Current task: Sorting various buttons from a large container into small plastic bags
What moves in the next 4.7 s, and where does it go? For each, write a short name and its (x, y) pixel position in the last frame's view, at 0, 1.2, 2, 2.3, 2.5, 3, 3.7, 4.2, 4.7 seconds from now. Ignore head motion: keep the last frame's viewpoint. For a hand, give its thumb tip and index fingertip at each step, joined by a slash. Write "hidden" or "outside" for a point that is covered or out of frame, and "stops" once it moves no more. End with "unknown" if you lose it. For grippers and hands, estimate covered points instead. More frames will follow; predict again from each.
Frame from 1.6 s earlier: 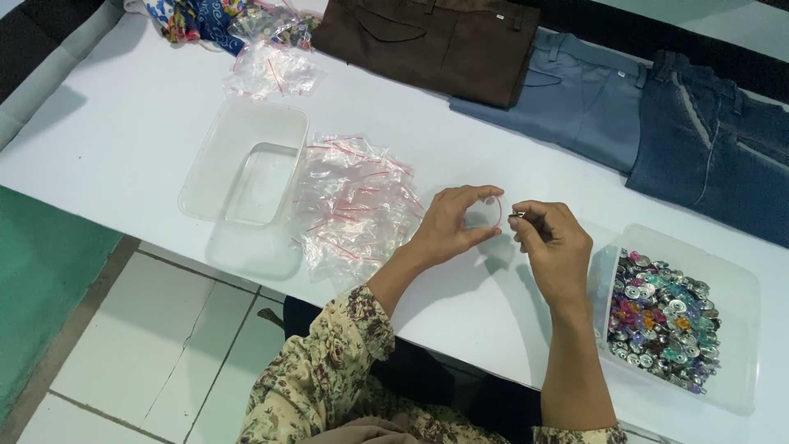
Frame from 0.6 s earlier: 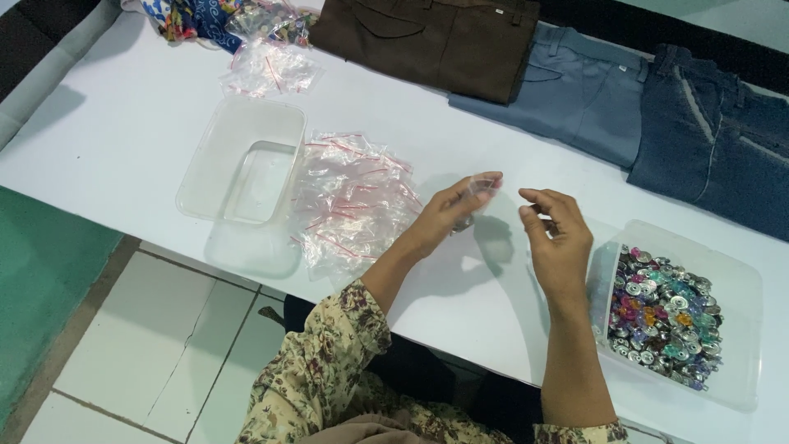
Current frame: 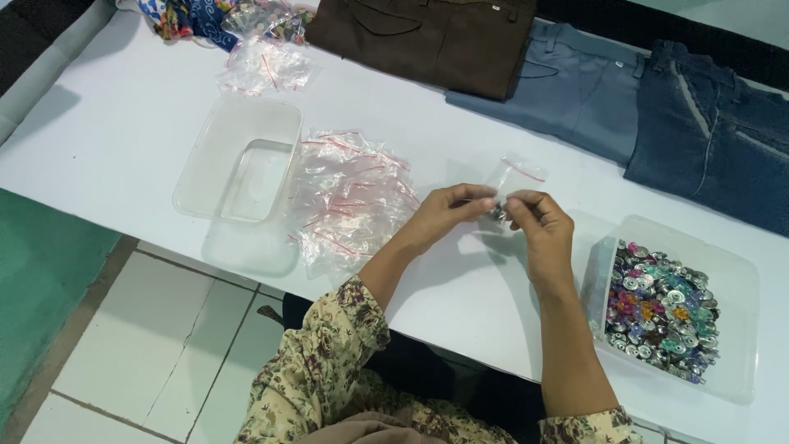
small clear zip bag with red seal: (513, 189) (519, 196) (502, 184) (504, 191) (504, 191) (505, 202) stops
left hand: (497, 204)/(497, 190) (501, 223)/(499, 212) (494, 200)/(491, 197) (495, 203)/(491, 196) (495, 204)/(491, 195) (499, 213)/(497, 205) (493, 203)/(487, 194) stops
right hand: (511, 198)/(509, 197) (499, 201)/(500, 209) (482, 217)/(489, 209) (495, 206)/(499, 203) (492, 206)/(496, 201) (495, 202)/(499, 198) (483, 221)/(489, 214) (478, 216)/(485, 213) (508, 203)/(513, 200)

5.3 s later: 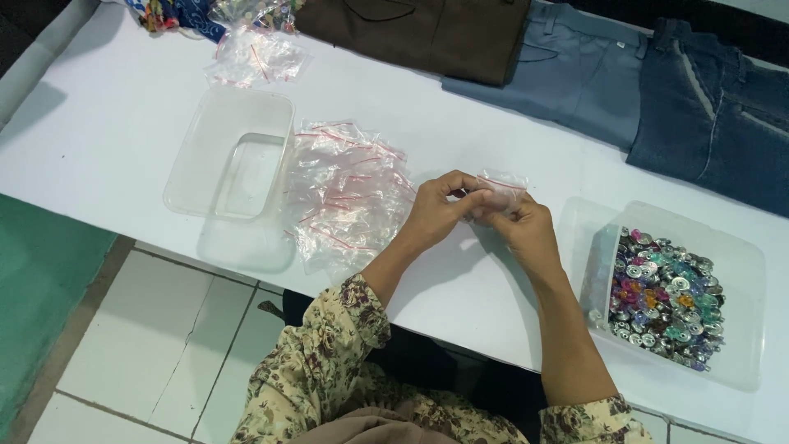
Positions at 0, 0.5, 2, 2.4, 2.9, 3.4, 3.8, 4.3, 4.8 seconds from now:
small clear zip bag with red seal: (499, 194) (493, 194) (478, 209) (475, 211) (409, 209) (199, 232) (181, 227) (215, 272) (215, 272)
left hand: (490, 197)/(488, 192) (492, 190)/(490, 184) (481, 192)/(479, 183) (369, 192)/(368, 176) (244, 236)/(240, 232) (227, 284)/(219, 270) (217, 286)/(199, 269) (181, 288)/(135, 260) (352, 265)/(366, 256)
right hand: (465, 209)/(472, 205) (496, 190)/(490, 200) (493, 197)/(498, 194) (494, 200)/(497, 197) (431, 199)/(429, 196) (201, 224)/(201, 214) (176, 222)/(175, 216) (192, 271)/(193, 262) (446, 289)/(441, 273)

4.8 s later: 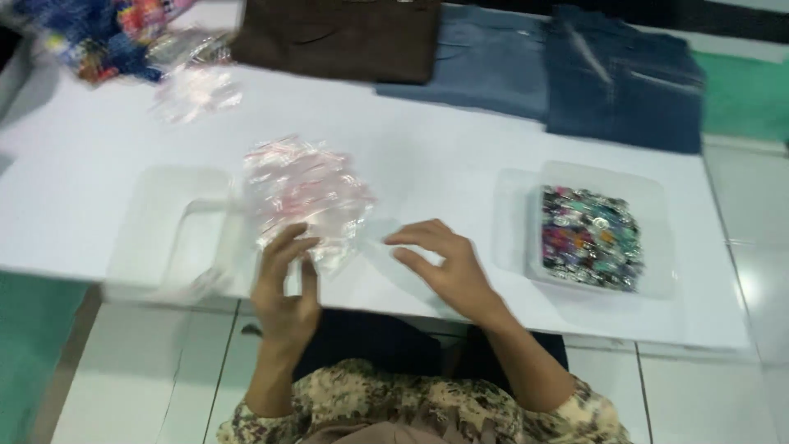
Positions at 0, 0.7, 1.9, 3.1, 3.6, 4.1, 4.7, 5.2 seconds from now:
round metal button: hidden hidden hidden hidden hidden (431, 228) (408, 227) (410, 222)
round metal button: hidden hidden hidden hidden hidden (453, 227) (424, 230) (419, 230)
left hand: (307, 254)/(316, 242) (531, 208)/(537, 205) (556, 225)/(554, 222) (526, 252)/(525, 237) (547, 247)/(541, 237) (429, 228)/(423, 227) (413, 227)/(408, 218) (520, 218)/(523, 211)
right hand: (393, 252)/(386, 240) (563, 209)/(553, 195) (569, 222)/(566, 216) (553, 236)/(551, 232) (571, 219)/(574, 214) (453, 227)/(447, 222) (432, 228)/(425, 214) (569, 227)/(568, 218)

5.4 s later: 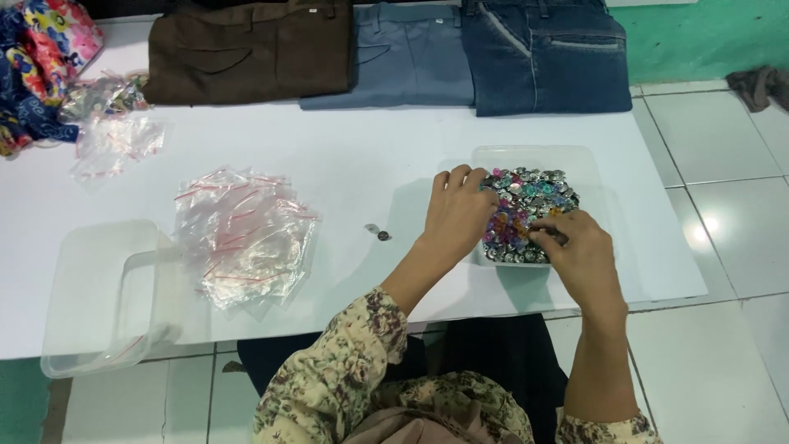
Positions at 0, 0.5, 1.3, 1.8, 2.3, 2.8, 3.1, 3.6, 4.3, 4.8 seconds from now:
left hand: (488, 209)/(490, 205) (478, 202)/(483, 199) (365, 258)/(360, 254) (369, 254)/(361, 243) (468, 222)/(468, 212) (496, 191)/(504, 189) (498, 181)/(506, 181) (509, 176)/(511, 174) (373, 211)/(374, 208) (372, 215)/(372, 211)
right hand: (535, 232)/(536, 221) (530, 232)/(533, 226) (391, 257)/(394, 253) (389, 253)/(390, 244) (495, 229)/(494, 222) (528, 223)/(528, 213) (524, 223)/(525, 214) (522, 220)/(528, 213) (395, 228)/(398, 225) (390, 218)/(390, 216)

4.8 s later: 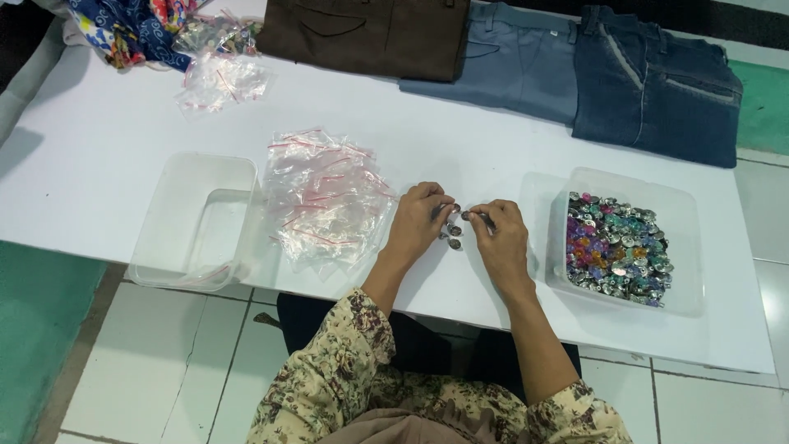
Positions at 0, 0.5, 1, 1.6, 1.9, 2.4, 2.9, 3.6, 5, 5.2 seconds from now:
round metal button: hidden hidden hidden hidden (561, 251) (440, 257) (439, 257) hidden (433, 253) (433, 253)
left hand: (451, 206)/(452, 202) (466, 192)/(470, 187) (613, 262)/(615, 253) (611, 252)/(613, 248) (561, 255)/(555, 245) (437, 259)/(434, 254) (432, 259)/(431, 252) (447, 275)/(455, 264) (589, 232)/(598, 229) (591, 229)/(599, 227)
right hand: (471, 214)/(472, 211) (485, 241)/(482, 232) (640, 254)/(644, 246) (632, 252)/(637, 250) (613, 249)/(618, 249) (465, 256)/(467, 254) (460, 260)/(459, 254) (492, 300)/(486, 290) (610, 265)/(610, 255) (629, 251)/(626, 245)

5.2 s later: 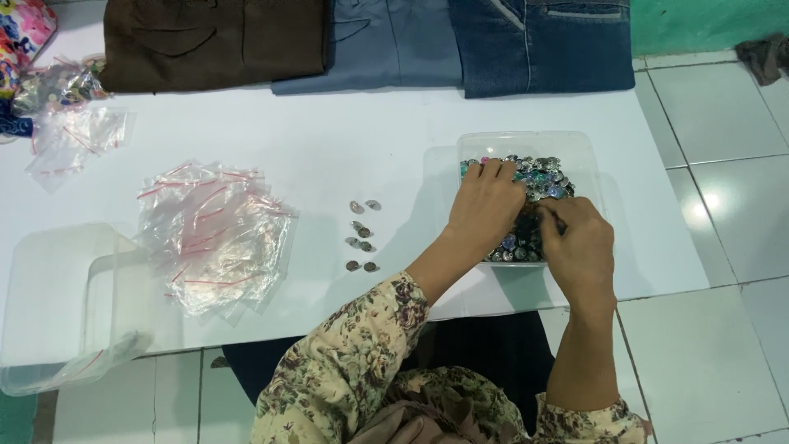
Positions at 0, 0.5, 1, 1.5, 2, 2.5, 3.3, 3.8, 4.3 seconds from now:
small clear zip bag with red seal: hidden hidden hidden hidden hidden hidden (188, 263) (186, 267) (224, 254)
round metal button: hidden hidden hidden (484, 175) (357, 199) (307, 215) (323, 230) (323, 230) hidden
round metal button: hidden hidden (543, 201) (529, 205) (365, 199) (329, 201) (358, 220) stops
left hand: (506, 194)/(513, 190) (515, 197)/(521, 193) (510, 201)/(513, 194) (489, 174)/(489, 165) (362, 197)/(362, 193) (321, 212)/(320, 200) (188, 270)/(160, 248) (167, 276)/(137, 259) (217, 255)/(237, 246)
right hand: (542, 210)/(539, 204) (553, 204)/(547, 198) (552, 206)/(546, 198) (534, 214)/(527, 201) (366, 195)/(364, 191) (331, 200)/(325, 194) (201, 236)/(197, 233) (182, 241)/(186, 238) (262, 289)/(241, 294)

